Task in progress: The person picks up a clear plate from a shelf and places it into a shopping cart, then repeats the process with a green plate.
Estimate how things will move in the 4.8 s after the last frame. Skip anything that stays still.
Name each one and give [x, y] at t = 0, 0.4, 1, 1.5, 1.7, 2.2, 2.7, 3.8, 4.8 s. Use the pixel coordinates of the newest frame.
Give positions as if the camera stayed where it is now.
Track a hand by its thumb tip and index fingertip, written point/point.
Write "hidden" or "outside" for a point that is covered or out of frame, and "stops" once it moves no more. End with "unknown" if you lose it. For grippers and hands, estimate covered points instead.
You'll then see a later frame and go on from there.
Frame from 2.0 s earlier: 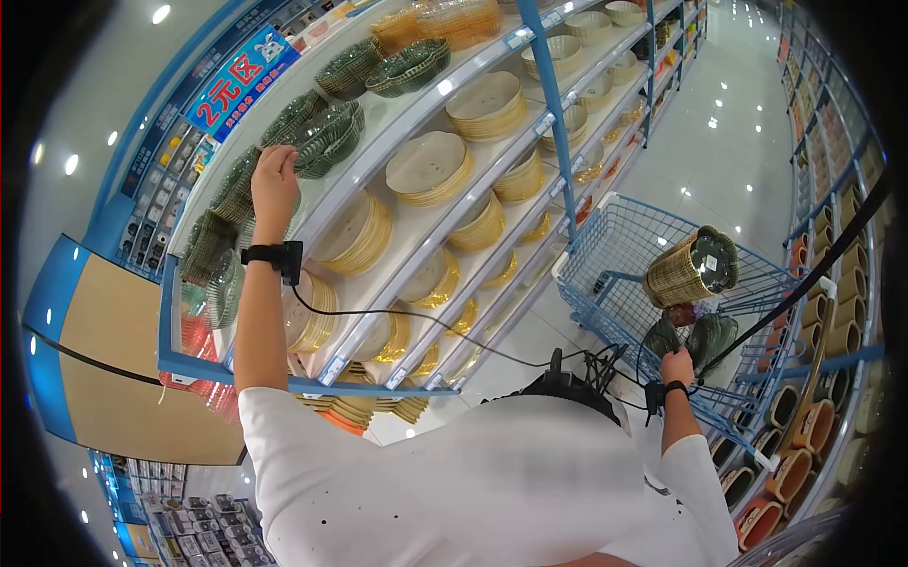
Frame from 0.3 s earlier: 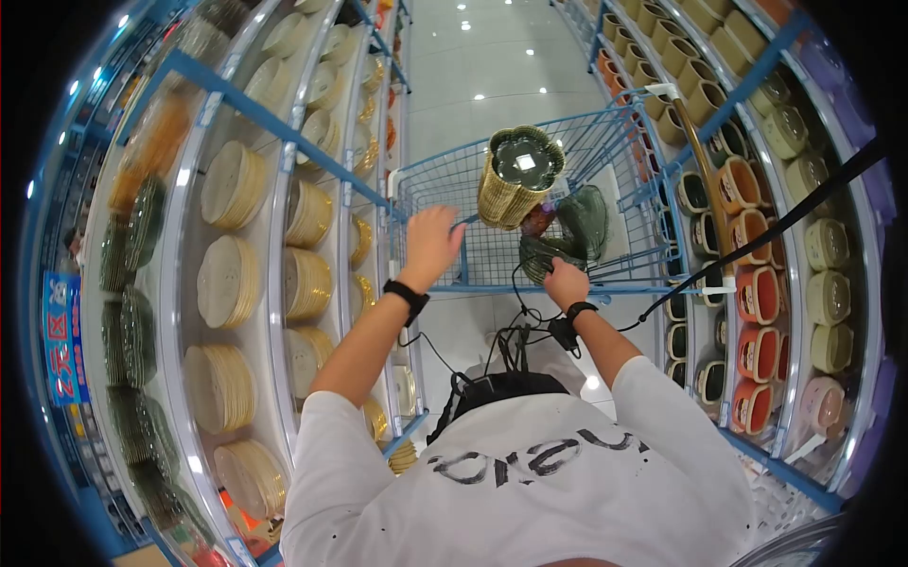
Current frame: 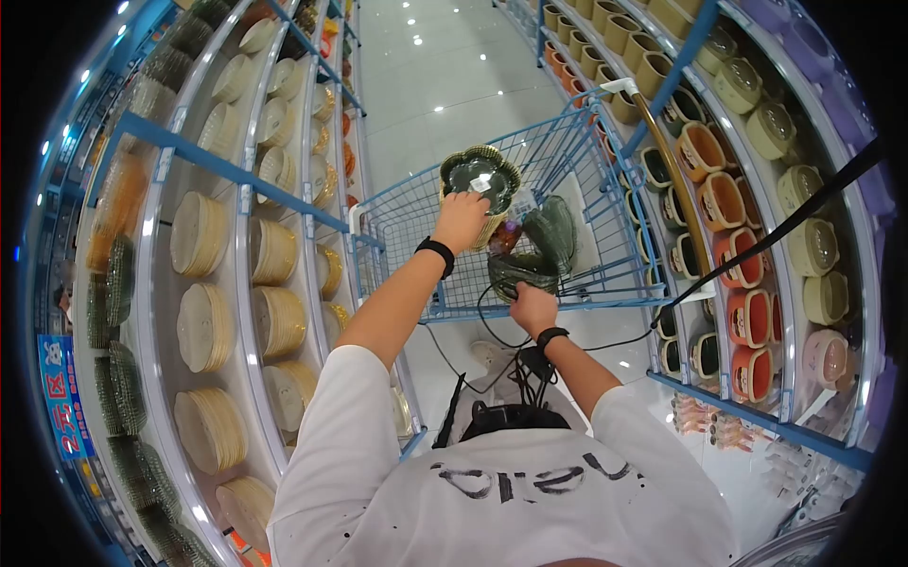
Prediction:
green translucent scalloped plate: [480, 179] [479, 177] [335, 136] [56, 373] [94, 373] [106, 402] [114, 428] stops
bunch of dark green ribbed plates: [521, 274] [522, 274] [507, 292] [500, 318] [497, 323] [487, 323] [494, 314] [491, 332] [525, 323]
blue wire shopping cart: [508, 227] [508, 227] [508, 227] [508, 227] [508, 227] [508, 227] [508, 227] [492, 286] [512, 270]
left hand: [485, 218]/[483, 209] [475, 212]/[476, 209] [311, 189]/[314, 175] [54, 387]/[54, 382] [79, 361]/[81, 361] [105, 340]/[105, 342] [317, 411]/[305, 402] [422, 357]/[414, 349] [492, 267]/[492, 267]
right hand: [517, 301]/[521, 297] [515, 302]/[517, 298] [518, 311]/[522, 303] [505, 329]/[513, 322] [498, 334]/[506, 327] [495, 337]/[503, 331] [495, 331]/[500, 323] [503, 358]/[512, 352] [519, 360]/[527, 352]

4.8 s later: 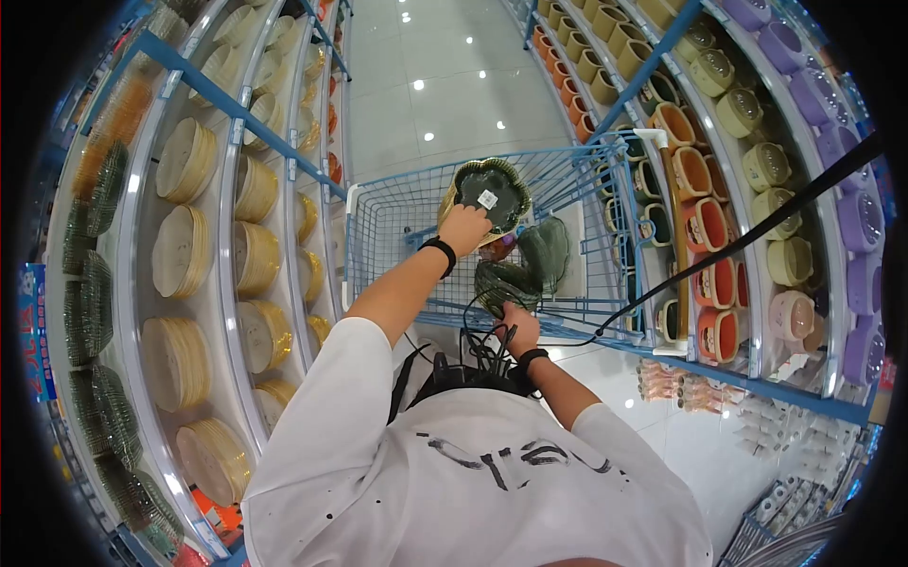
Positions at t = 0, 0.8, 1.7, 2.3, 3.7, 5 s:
green translucent scalloped plate: [490, 196] [503, 149] [130, 469] [134, 462] [135, 443] [135, 443]
green translucent scalloped plate: hidden [488, 185] [488, 185] [488, 185] [484, 188] [96, 490]
bunch of dark green ribbed plates: [506, 286] [510, 264] [490, 289] [486, 286] [511, 277] [492, 289]
left hand: [479, 232]/[479, 233] [480, 168]/[479, 165] [146, 519]/[140, 514] [145, 505]/[139, 500] [480, 223]/[476, 221] [130, 541]/[123, 532]
right hand: [500, 321]/[507, 314] [501, 294]/[506, 290] [504, 300]/[510, 293] [499, 294]/[505, 288] [498, 306]/[503, 303] [501, 303]/[507, 295]

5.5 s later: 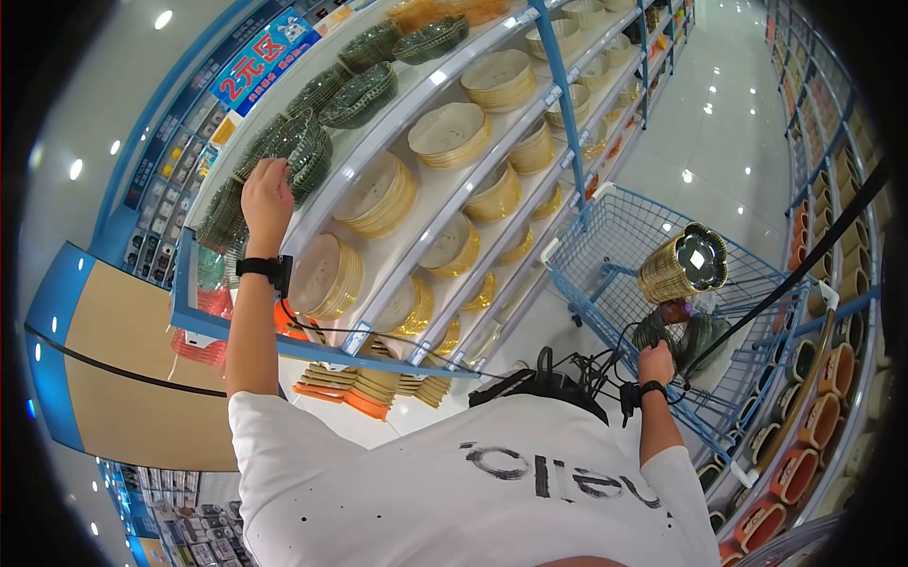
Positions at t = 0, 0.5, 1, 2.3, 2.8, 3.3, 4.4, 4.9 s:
green translucent scalloped plate: [701, 257] [701, 257] [701, 257] [692, 226] [354, 21] [365, 87] stops
bunch of dark green ribbed plates: [651, 335] [650, 334] [669, 343] [670, 339] [653, 329] [657, 323] [657, 319] [653, 313]
left hand: [284, 168]/[285, 162] [296, 175]/[296, 169] [621, 230]/[624, 221] [671, 200]/[672, 209] [306, 41]/[313, 40] [342, 92]/[342, 89] [343, 100]/[344, 98] [338, 109]/[344, 105]
right hand: [651, 348]/[658, 348] [649, 348]/[657, 347] [647, 350]/[654, 351] [646, 348]/[651, 349] [651, 342]/[659, 341] [653, 336]/[661, 335] [655, 332]/[661, 334] [657, 327]/[663, 327]

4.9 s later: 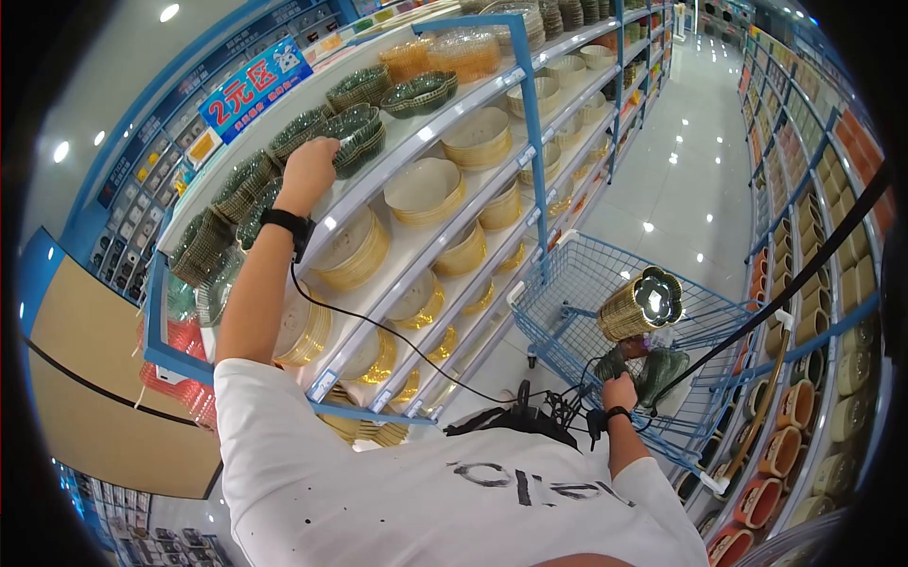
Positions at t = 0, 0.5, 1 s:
green translucent scalloped plate: [352, 133] [353, 139] [376, 133]
left hand: [326, 158]/[333, 155] [326, 163]/[336, 159] [368, 155]/[369, 139]

